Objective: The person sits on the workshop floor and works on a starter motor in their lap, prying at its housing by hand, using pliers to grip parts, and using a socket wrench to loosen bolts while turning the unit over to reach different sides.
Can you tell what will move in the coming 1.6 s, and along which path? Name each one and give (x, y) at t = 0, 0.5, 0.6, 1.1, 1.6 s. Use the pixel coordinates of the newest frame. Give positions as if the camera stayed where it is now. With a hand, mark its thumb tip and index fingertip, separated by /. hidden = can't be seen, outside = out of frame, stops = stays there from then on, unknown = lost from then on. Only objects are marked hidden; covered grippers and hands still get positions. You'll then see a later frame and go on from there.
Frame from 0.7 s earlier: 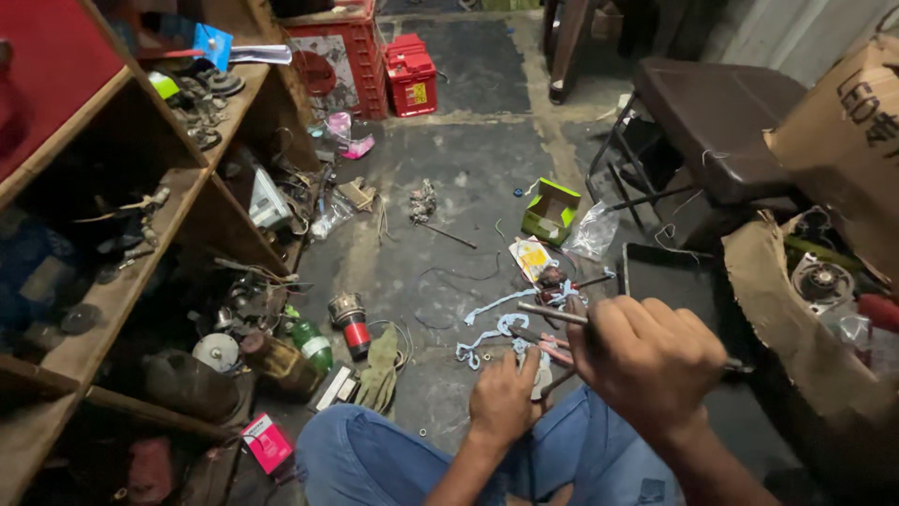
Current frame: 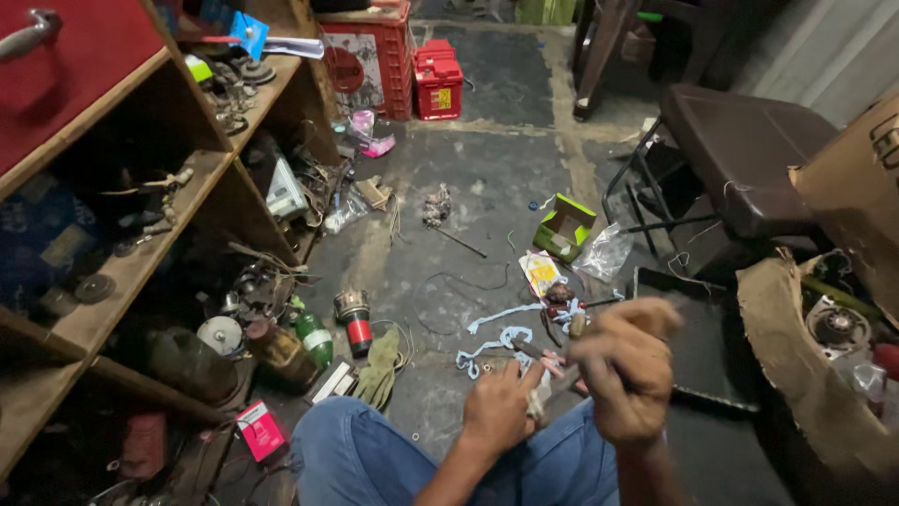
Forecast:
T-handle socket wrench: (597, 365) (597, 364) (609, 359) (586, 358) (614, 319)
right hand: (582, 366)/(571, 356) (586, 389)/(576, 353) (641, 367)/(582, 358) (528, 339)/(535, 344) (638, 305)/(608, 301)

